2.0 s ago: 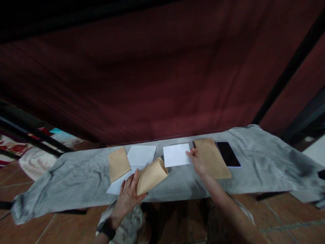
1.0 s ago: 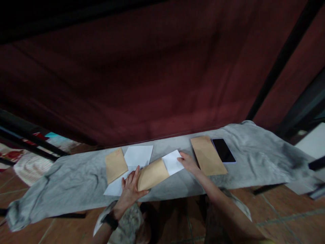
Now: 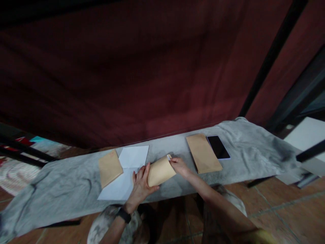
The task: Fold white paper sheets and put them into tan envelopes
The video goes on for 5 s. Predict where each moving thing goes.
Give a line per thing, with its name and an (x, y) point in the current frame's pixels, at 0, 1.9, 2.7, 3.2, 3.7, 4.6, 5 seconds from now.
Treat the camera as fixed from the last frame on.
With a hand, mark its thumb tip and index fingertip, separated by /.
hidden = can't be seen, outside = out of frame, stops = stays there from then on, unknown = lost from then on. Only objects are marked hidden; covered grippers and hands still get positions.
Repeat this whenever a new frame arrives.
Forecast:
tan envelope: (161, 171) (162, 168) (152, 166) (155, 166) (159, 160) stops
small folded white paper: hidden (176, 162) (167, 178) (165, 179) (165, 176) hidden hidden
left hand: (156, 184)/(149, 163) (154, 180)/(147, 164) (146, 167)/(143, 163) (155, 168)/(153, 165) (163, 179)/(154, 168) (166, 160)/(164, 152) (172, 170)/(171, 160)

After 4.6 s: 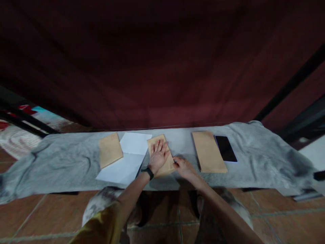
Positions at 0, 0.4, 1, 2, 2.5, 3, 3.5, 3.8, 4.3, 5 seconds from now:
tan envelope: (161, 155) (160, 153) (161, 155) (163, 161) stops
left hand: (168, 153)/(167, 144) (173, 164)/(173, 153) (166, 176)/(173, 172) (169, 149)/(172, 142) (170, 166)/(172, 156) (170, 187)/(173, 172) (164, 177)/(167, 170) (161, 178)/(163, 168) (174, 160)/(174, 152) (161, 175)/(160, 165)
right hand: (175, 165)/(172, 161) (175, 158)/(171, 158) (177, 154)/(173, 153) (166, 171)/(165, 160) (174, 167)/(170, 169) (174, 169)/(171, 171) (172, 178)/(166, 171) (166, 186)/(165, 171) (166, 183)/(169, 171) (166, 184)/(166, 171)

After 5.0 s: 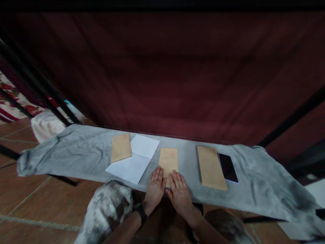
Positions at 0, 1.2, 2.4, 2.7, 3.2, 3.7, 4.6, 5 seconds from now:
tan envelope: (169, 165) (174, 161) stops
left hand: (164, 180)/(164, 170) (168, 172)/(168, 162) (180, 164)/(182, 157) (181, 172)/(184, 164) (178, 195)/(183, 183) (170, 195)/(175, 181) (179, 163)/(181, 156) (176, 180)/(183, 174)
right hand: (167, 189)/(169, 176) (176, 171)/(175, 178) (184, 171)/(179, 170) (187, 169)/(183, 170) (183, 168)/(179, 166) (179, 172)/(179, 163) (178, 181)/(173, 178) (184, 175)/(180, 171)

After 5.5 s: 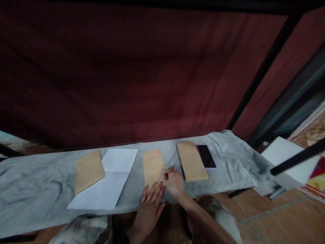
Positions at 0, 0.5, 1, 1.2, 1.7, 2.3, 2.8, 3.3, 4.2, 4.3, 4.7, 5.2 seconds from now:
tan envelope: (154, 169) (157, 162) (190, 160) (191, 160) (191, 160) (194, 161) stops
creased white paper sheet: (111, 173) (111, 173) (111, 173) (111, 173) (111, 173) (110, 176) (143, 169) (147, 171) stops
left hand: (161, 202)/(166, 188) (159, 198)/(162, 184) (159, 197)/(161, 184) (159, 197)/(161, 183) (149, 192)/(149, 180) (118, 191)/(123, 184) (159, 181)/(162, 175) (154, 181)/(151, 170) (148, 172)/(146, 162) (158, 167)/(158, 158) (149, 154)/(147, 148) (147, 187)/(147, 174)
right hand: (168, 174)/(166, 174) (173, 170)/(169, 167) (204, 166)/(201, 164) (207, 167)/(203, 166) (202, 164)/(200, 161) (178, 168)/(175, 167) (163, 169)/(161, 167) (168, 170)/(166, 162) (157, 179)/(161, 167) stops

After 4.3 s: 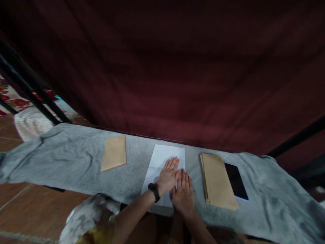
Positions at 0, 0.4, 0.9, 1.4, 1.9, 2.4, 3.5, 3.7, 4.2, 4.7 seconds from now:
creased white paper sheet: (166, 172) (166, 171) (166, 171) (166, 173) (165, 172) (164, 172) (166, 165) stops
left hand: (177, 171)/(177, 161) (168, 154)/(167, 147) (162, 188)/(164, 175) (152, 197)/(153, 180) (162, 196)/(165, 181) (145, 204)/(154, 189) unknown
right hand: (173, 185)/(179, 173) (172, 184)/(178, 172) (173, 184)/(179, 172) (177, 184)/(183, 173) (164, 186)/(165, 175) (178, 191)/(181, 179) (184, 175)/(182, 174) (184, 176)/(184, 170) (166, 170)/(165, 162) (172, 169)/(177, 160)

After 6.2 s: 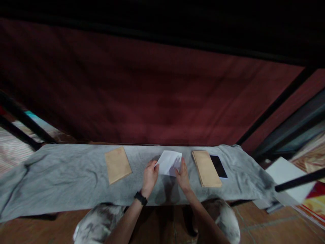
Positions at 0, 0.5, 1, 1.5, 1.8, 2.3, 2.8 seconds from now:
creased white paper sheet: (170, 163) (167, 181) (168, 183) (167, 184) (168, 183) (167, 173) (166, 173)
left hand: (159, 167)/(160, 166) (164, 198)/(169, 197) (174, 183)/(176, 175) (156, 179)/(159, 171) (151, 195)/(160, 183) (156, 179)/(156, 182) (156, 179)/(156, 180)

